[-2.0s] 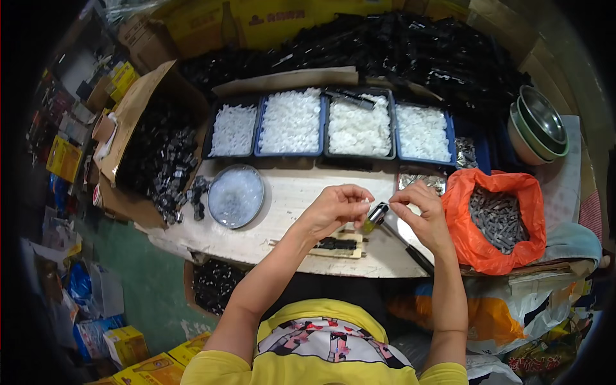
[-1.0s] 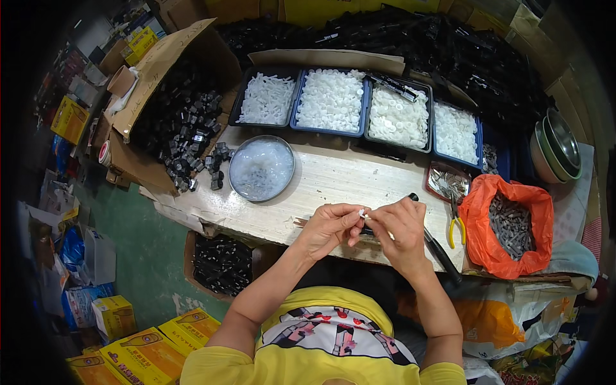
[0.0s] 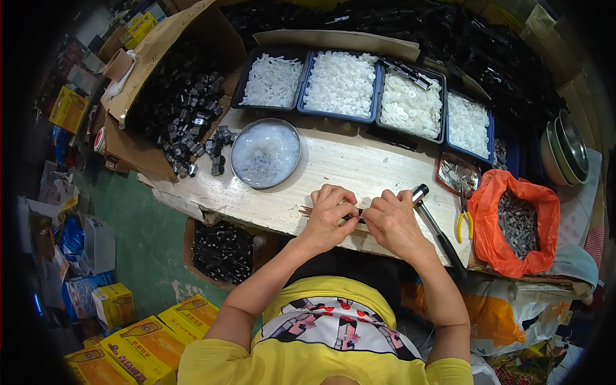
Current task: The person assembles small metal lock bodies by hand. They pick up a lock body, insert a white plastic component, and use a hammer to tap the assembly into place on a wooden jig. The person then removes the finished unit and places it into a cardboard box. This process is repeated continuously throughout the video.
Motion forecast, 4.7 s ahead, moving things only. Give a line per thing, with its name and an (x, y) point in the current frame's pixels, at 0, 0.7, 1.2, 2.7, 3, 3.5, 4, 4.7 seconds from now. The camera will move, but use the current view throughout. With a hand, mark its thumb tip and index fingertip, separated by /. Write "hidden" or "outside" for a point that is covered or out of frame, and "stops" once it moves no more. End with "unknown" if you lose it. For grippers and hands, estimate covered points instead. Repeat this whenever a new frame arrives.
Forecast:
gray plastic bar: hidden hidden hidden (494, 204) (482, 209) (401, 208) (361, 209) (382, 222)
white plastic rod: hidden hidden hidden (254, 160) (259, 157) (278, 170) (341, 203) (357, 217)
left hand: (352, 222)/(353, 218) (359, 226)/(360, 220) (290, 83)/(286, 76) (253, 160)/(255, 157) (253, 160)/(258, 156) (279, 173)/(279, 167) (335, 209)/(334, 198) (356, 224)/(361, 211)
right hand: (369, 222)/(371, 222) (510, 232)/(518, 226) (502, 226)/(511, 218) (496, 206)/(499, 199) (480, 212)/(484, 205) (405, 214)/(410, 204) (364, 216)/(370, 205) (397, 228)/(400, 219)

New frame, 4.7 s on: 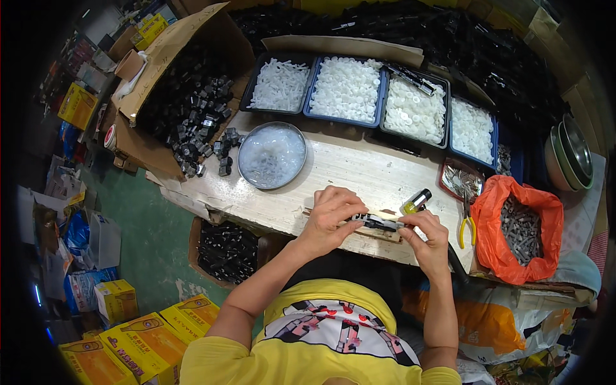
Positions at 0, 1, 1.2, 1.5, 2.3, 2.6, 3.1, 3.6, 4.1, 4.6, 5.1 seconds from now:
yellow-faced mallet with black handle: (426, 213) (426, 213) (426, 213) (426, 213) (426, 213) (426, 213) (426, 213) (426, 213) (426, 213) (432, 226) (421, 241)
long black lock cover: hidden hidden hidden hidden hidden hidden (433, 170) (354, 215) (354, 214) (365, 217) (365, 217)
left hand: (359, 226)/(364, 213) (360, 227)/(364, 225) (359, 227)/(361, 223) (359, 227)/(360, 225) (356, 230)/(360, 228) (356, 231)/(359, 229) (354, 228)/(355, 216) (329, 227)/(328, 208) (347, 223)/(353, 203) (332, 221)/(363, 222) (335, 221)/(364, 222)
right hand: (400, 231)/(403, 222) (399, 233)/(393, 226) (398, 237)/(389, 230) (401, 236)/(388, 233) (409, 191)/(404, 187) (473, 110)/(469, 102) (425, 173)/(432, 156) (354, 227)/(352, 208) (354, 226)/(352, 206) (431, 231)/(434, 218) (415, 243)/(418, 230)

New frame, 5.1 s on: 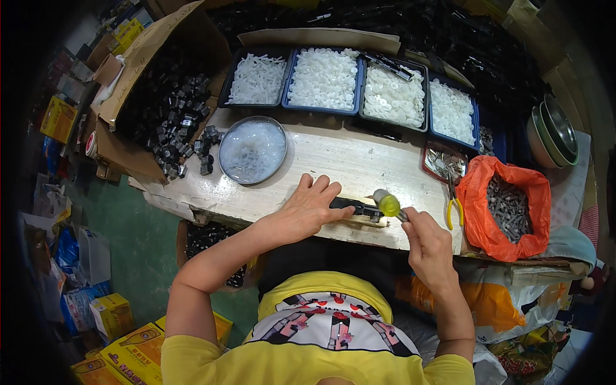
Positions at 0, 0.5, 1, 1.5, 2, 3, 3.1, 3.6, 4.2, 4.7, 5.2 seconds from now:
yellow-faced mallet with black handle: (409, 223) (400, 224) (404, 224) (429, 215) (428, 216) (428, 216) (428, 216) (428, 216) (428, 216) (413, 227) (411, 227)
left hand: (320, 211)/(350, 210) (324, 211)/(351, 208) (323, 213)/(350, 210) (321, 212)/(351, 210) (322, 213)/(353, 208) (335, 214)/(354, 207) (336, 213)/(355, 207) (337, 214)/(354, 209) (333, 210)/(354, 208) (326, 214)/(350, 209) (326, 215)/(351, 210)
right hand: (403, 226)/(405, 213) (392, 226)/(400, 225) (391, 220)/(399, 219) (426, 211)/(431, 200) (383, 228)/(381, 223) (385, 228)/(383, 223) (386, 229)/(384, 225) (384, 226)/(383, 225) (404, 207)/(408, 205) (408, 226)/(409, 214) (394, 230)/(402, 231)

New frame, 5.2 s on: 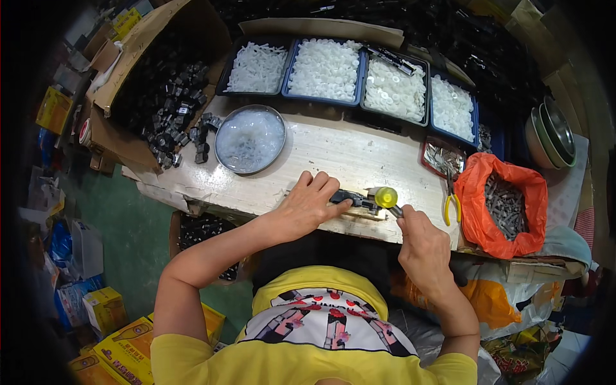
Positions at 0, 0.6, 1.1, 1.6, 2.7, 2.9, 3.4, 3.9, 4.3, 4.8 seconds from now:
yellow-faced mallet with black handle: (409, 221) (393, 215) (380, 196) (361, 210) (416, 207) stops
yellow-handled pliers: (451, 199) (451, 199) (451, 199) (451, 199) (449, 200) (419, 212) (362, 224) (340, 241) (450, 198) (457, 193)
long black lock body: (354, 201) (354, 201) (354, 201) (354, 201) (331, 194) (327, 209) (311, 214) (282, 249) (213, 246) hidden
long black lock cover: (349, 197) (349, 197) (349, 197) (349, 197) (330, 195) (327, 208) (311, 214) (284, 249) (213, 246) hidden
left hand: (323, 208)/(349, 203) (319, 200)/(342, 172) (314, 205)/(305, 169) (286, 211)/(277, 165) (330, 167)/(336, 158) (331, 187)/(336, 178) (332, 211)/(332, 198) (298, 227)/(311, 232) (230, 248)/(225, 237) (214, 256)/(215, 251)
right hand: (392, 224)/(400, 225) (376, 214)/(381, 212) (365, 189)/(372, 188) (338, 211)/(345, 202) (439, 203)/(446, 203) (409, 213)/(414, 211) (354, 236)/(363, 225) (343, 252)/(351, 239) (440, 199)/(447, 197) (455, 198)/(463, 198)

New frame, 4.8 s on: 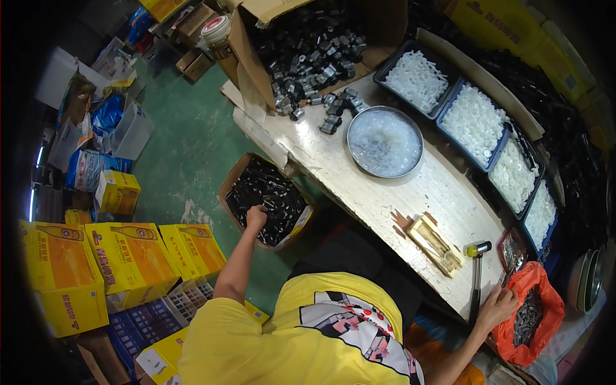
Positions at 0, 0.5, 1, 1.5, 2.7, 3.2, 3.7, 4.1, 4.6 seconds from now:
left hand: (263, 213)/(266, 208) (279, 237)/(274, 227) (286, 238)/(268, 222) (282, 188)/(265, 177) (271, 182)/(265, 168) (257, 191)/(254, 180) (267, 194)/(259, 183) (283, 219)/(266, 209) (264, 219)/(247, 213)
right hand: (500, 286)/(505, 290) (503, 283)/(506, 284) (501, 274)/(503, 273) (501, 290)/(501, 292) unknown

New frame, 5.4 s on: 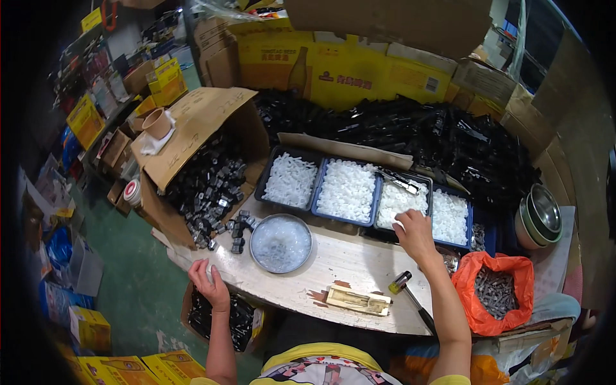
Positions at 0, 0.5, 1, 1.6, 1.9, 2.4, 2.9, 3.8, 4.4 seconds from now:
long black lock body: (399, 181) (396, 224) (388, 276) (353, 301) (350, 299) (358, 299) (355, 298) (360, 300) (360, 300)
small black and silver latch piece: hidden hidden hidden (231, 254) (230, 266) (338, 288) (330, 288) (335, 294) hidden
small white plastic wheel: hidden hidden hidden hidden hidden hidden hidden (339, 192) (365, 278)
left hand: (212, 270)/(206, 263) (225, 259)/(223, 251) (244, 248)/(238, 241) (236, 260)/(232, 255) (233, 269)/(233, 266) (342, 289)/(342, 286) (340, 288)/(337, 284) (339, 197)/(336, 192) (364, 280)/(365, 271)
right hand: (397, 227)/(397, 223) (409, 188)/(409, 186) (409, 260)/(402, 257) (348, 306)/(339, 293) (349, 311)/(347, 294) (357, 305)/(357, 292) (364, 300)/(364, 291) (435, 257)/(434, 255) (386, 272)/(387, 272)

